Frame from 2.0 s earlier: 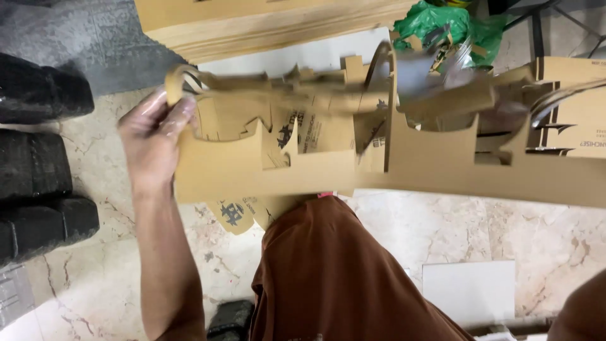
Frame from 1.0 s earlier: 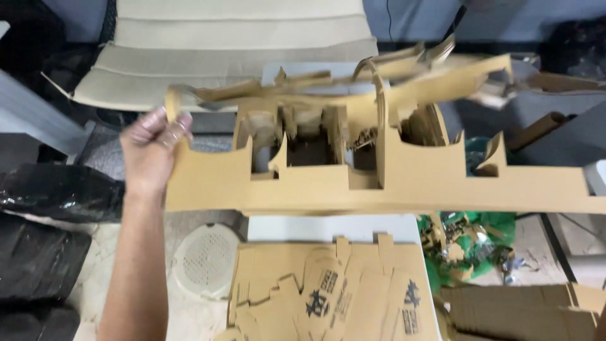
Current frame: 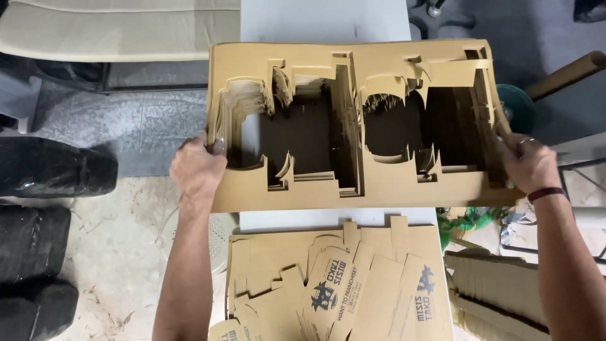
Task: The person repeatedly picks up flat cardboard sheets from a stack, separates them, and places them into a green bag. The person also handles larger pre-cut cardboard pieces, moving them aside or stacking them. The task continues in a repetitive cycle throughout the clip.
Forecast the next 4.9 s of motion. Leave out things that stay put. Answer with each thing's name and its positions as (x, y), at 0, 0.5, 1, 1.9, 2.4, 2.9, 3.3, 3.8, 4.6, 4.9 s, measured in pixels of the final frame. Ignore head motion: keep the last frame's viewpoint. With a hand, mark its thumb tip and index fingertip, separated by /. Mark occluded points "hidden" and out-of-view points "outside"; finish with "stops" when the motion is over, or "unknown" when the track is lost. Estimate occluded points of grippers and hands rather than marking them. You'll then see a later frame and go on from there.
cut-out cardboard waste frames: (358, 128) (367, 127) (351, 128) (367, 116) (383, 103) (363, 128) (359, 132) (357, 127) (363, 130) (356, 128)
left hand: (218, 146)/(207, 136) (231, 99)/(213, 68) (239, 95)/(213, 78) (226, 34)/(212, 20) outside (216, 81)/(209, 68) (230, 91)/(220, 82) (268, 196)/(275, 115) (263, 230)/(280, 171) (262, 231)/(278, 163)
right hand: (501, 145)/(502, 140) (494, 121)/(497, 122) (498, 121)/(512, 139) (563, 92)/(576, 94) outside (520, 110)/(554, 111) (511, 117)/(512, 112) (479, 205)/(490, 137) (534, 148)/(527, 135) (524, 109)/(521, 109)

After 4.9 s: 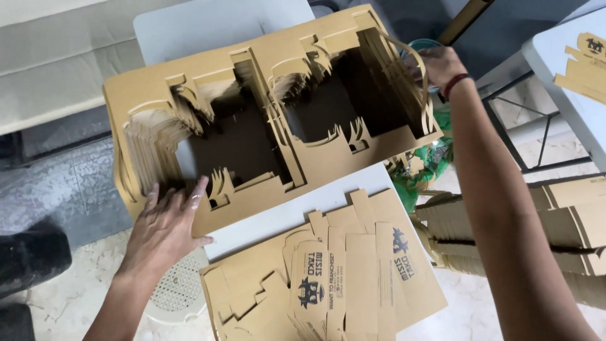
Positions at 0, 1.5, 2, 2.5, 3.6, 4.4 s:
cut-out cardboard waste frames: (270, 118) hidden (274, 116) (273, 114) (276, 239) (276, 239)
left hand: (213, 247)/(203, 176) (211, 243)/(209, 182) (207, 253)/(196, 184) (198, 250)/(179, 184) outside outside

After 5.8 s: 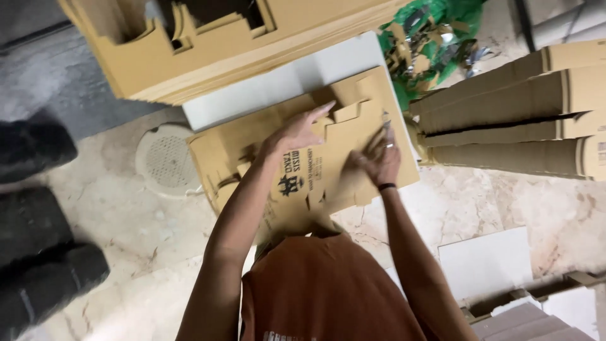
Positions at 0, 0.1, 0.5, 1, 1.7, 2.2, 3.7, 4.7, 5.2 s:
bunch of printed cardboard box blanks: (317, 170) (321, 161) (323, 171) (271, 196) (280, 198) (288, 208) (331, 162) (584, 95) (593, 100)
left hand: (318, 139)/(333, 99) (324, 136)/(334, 89) (302, 151)/(283, 110) (250, 222)/(218, 218) (267, 197)/(250, 165) (274, 184)/(259, 161) (287, 204)/(278, 181) (572, 142)/(549, 103) (556, 138)/(555, 137)
right hand: (354, 152)/(391, 125) (373, 147)/(403, 119) (386, 170)/(402, 136) (310, 194)/(317, 179) (311, 245)/(315, 249) (309, 241)/(310, 248) (386, 195)/(392, 173) outside outside

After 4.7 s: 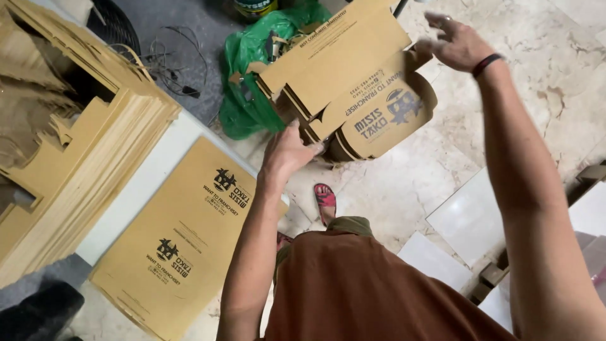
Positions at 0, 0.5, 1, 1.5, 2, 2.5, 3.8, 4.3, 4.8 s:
bunch of printed cardboard box blanks: (346, 81) (355, 82) (346, 86) (337, 91) (329, 95) stops
bundle of printed die-cut cardboard sheets: (185, 237) (185, 237) (185, 237) (238, 213) (231, 222) (228, 221) (216, 233) (218, 235) (213, 225)
left hand: (320, 146)/(295, 118) (321, 142)/(327, 138) (199, 240)/(179, 245) (152, 307)/(146, 306) (143, 313)/(141, 309) (157, 240)/(129, 232) (204, 168)/(203, 158) (209, 170)/(206, 161) (210, 172)/(196, 155)
right hand: (418, 43)/(425, 14) (421, 65)/(417, 38) (339, 153)/(334, 136) (284, 190)/(292, 184) (275, 192)/(286, 186) (276, 195)/(285, 187) (253, 210)/(272, 194) (268, 210)/(277, 191) (242, 217)/(260, 212)

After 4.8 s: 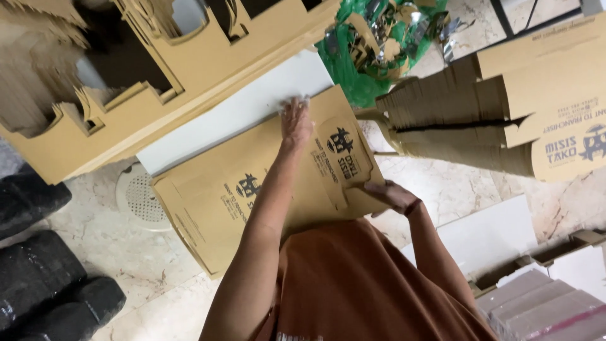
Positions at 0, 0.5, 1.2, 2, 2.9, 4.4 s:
bundle of printed die-cut cardboard sheets: (270, 178) (269, 201) (263, 221) (269, 213) (275, 205) (272, 214)
left hand: (314, 128)/(306, 104) (285, 259)/(304, 258) (223, 275)/(222, 266) (360, 192)/(319, 169) (334, 194)/(315, 162) (300, 183)/(305, 163)
right hand: (361, 190)/(363, 188) (350, 208)/(348, 204) (362, 221)/(368, 214) (367, 206)/(369, 202) (351, 210)/(357, 211) (321, 153)/(329, 162)

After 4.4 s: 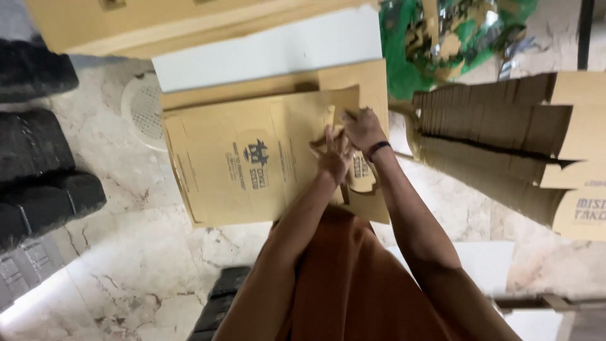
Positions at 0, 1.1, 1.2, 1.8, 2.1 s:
bundle of printed die-cut cardboard sheets: (275, 156) (278, 162) (282, 160) (281, 171) (285, 163)
left hand: (313, 136)/(326, 117) (260, 158)/(270, 124) (273, 172)/(301, 152) (287, 176)/(330, 180) (287, 195)/(328, 181)
right hand: (347, 112)/(351, 125) (276, 208)/(273, 201) (276, 203)/(276, 199) (275, 205)/(275, 193) (290, 207)/(284, 211)

